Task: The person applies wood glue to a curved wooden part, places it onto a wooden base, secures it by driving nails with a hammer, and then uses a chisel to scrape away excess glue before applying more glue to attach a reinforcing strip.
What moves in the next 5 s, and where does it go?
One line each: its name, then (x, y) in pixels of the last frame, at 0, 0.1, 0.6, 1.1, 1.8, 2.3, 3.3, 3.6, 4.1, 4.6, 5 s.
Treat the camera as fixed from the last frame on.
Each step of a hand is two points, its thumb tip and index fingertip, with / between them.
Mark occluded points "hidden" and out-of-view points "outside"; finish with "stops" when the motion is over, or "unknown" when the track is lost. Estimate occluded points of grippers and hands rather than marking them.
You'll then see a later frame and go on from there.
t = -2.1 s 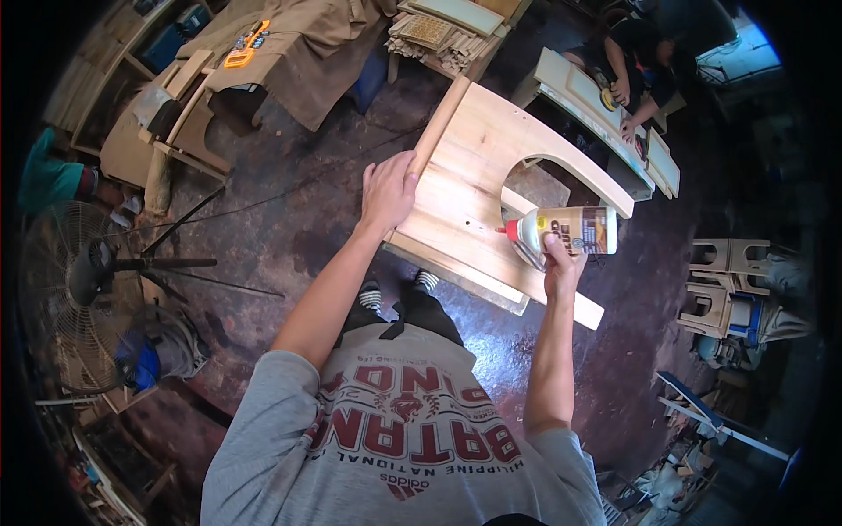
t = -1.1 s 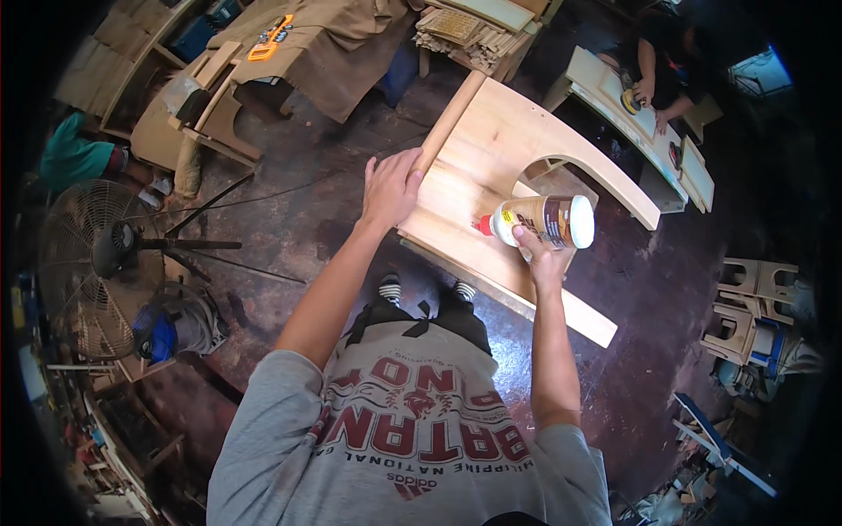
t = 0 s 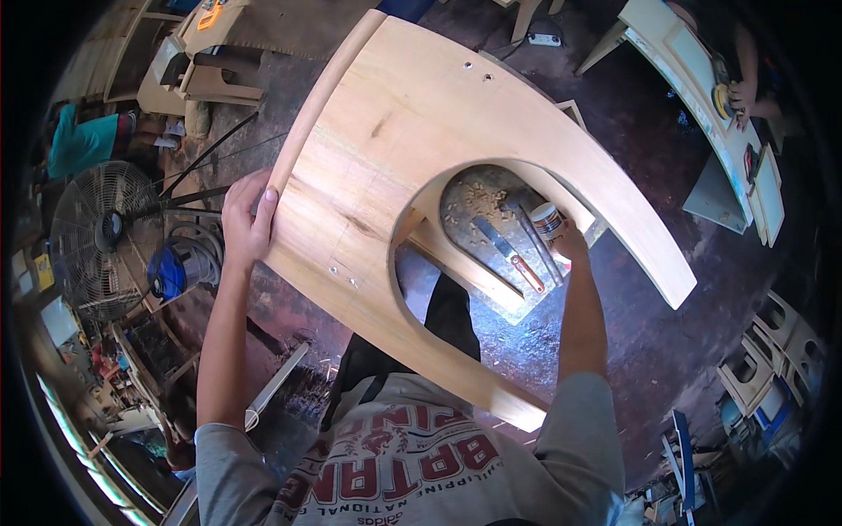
left hand: (273, 187)/(273, 171) (271, 188)/(272, 171) (270, 191)/(271, 174) (273, 191)/(271, 175) (271, 192)/(266, 177) (275, 189)/(269, 175) (272, 191)/(265, 177) (294, 291)/(315, 273) (342, 320)/(359, 328) (320, 328)/(329, 336) (301, 343)/(310, 361)
right hand: (554, 238)/(564, 217) (558, 232)/(567, 213) (519, 254)/(524, 247) (497, 195)/(499, 177) (487, 188)/(490, 173) (499, 166)/(492, 174) (491, 211)/(496, 213) (465, 277)/(463, 273) (319, 386)/(298, 368) (303, 367)/(299, 362) (315, 365)/(312, 352)

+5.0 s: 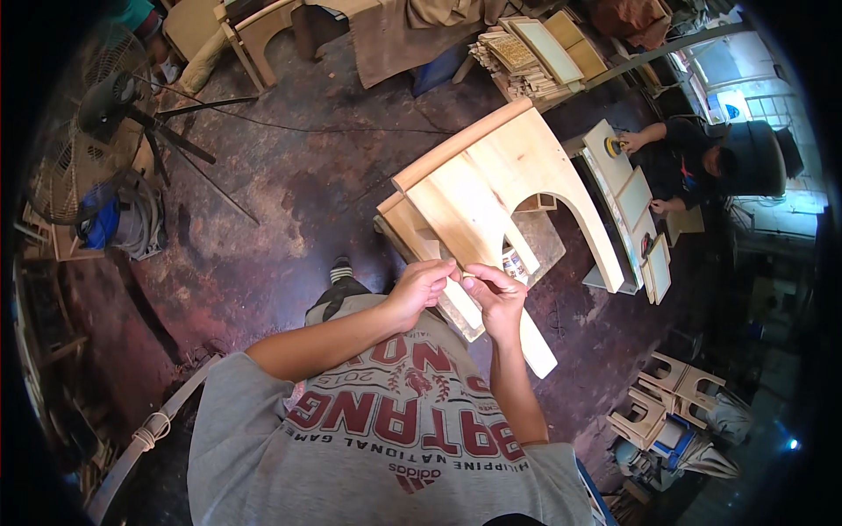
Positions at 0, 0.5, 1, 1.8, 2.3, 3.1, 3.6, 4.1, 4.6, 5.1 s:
small wooden plug: (460, 272) (473, 270) (486, 228) (484, 224) (484, 231) stops
small wooden plug: hidden hidden hidden hidden (445, 262) (477, 220) (479, 217) (473, 221) stops
small wooden plug: hidden hidden hidden hidden hidden hidden hidden (391, 250) (463, 241) (570, 165)
left hand: (450, 260)/(453, 276) (466, 265)/(467, 271) (366, 247)/(376, 248) (396, 247)/(406, 241) (424, 253)/(445, 243) (367, 254)/(382, 253) (351, 251)/(365, 249) (394, 222)/(409, 221) (466, 221)/(485, 209) (445, 217)/(458, 220)
right hand: (464, 277)/(466, 265) (474, 269)/(473, 261) (491, 230)/(491, 226) (490, 238)/(489, 235) (456, 260)/(458, 248) (480, 218)/(481, 216) (478, 219)/(480, 217) (473, 222)/(476, 215) (473, 241)/(472, 232) (573, 165)/(573, 164)

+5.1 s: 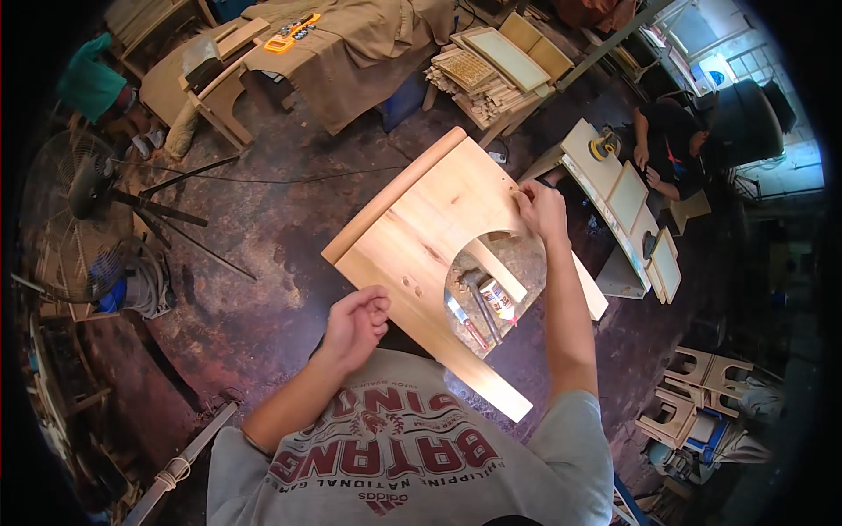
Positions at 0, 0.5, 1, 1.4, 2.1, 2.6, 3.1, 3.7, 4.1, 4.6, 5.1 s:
small wooden plug: (517, 192) (513, 184) (512, 182) (508, 181) (512, 183) (507, 181) stops
small wooden plug: hidden hidden hidden hidden hidden (447, 263) (513, 198) (506, 178) (505, 179) (510, 188) (510, 188)
left hand: (366, 289)/(380, 290) (305, 315)/(313, 315) (298, 309)/(307, 308) (297, 307)/(308, 306) (345, 276)/(359, 273) (433, 227)/(459, 226) (437, 227)/(459, 223) (311, 319)/(323, 311) (303, 319)/(315, 312) (314, 319)/(326, 316) (313, 321)/(323, 321)
right hand: (519, 192)/(521, 190) (518, 183)/(519, 181) (516, 181)/(522, 183) (519, 187)/(521, 186) (518, 186)/(521, 183) (451, 271)/(451, 257) (503, 199)/(500, 191) (509, 175)/(508, 173) (506, 175)/(511, 179) (523, 200)/(526, 194) (402, 393)/(398, 391)

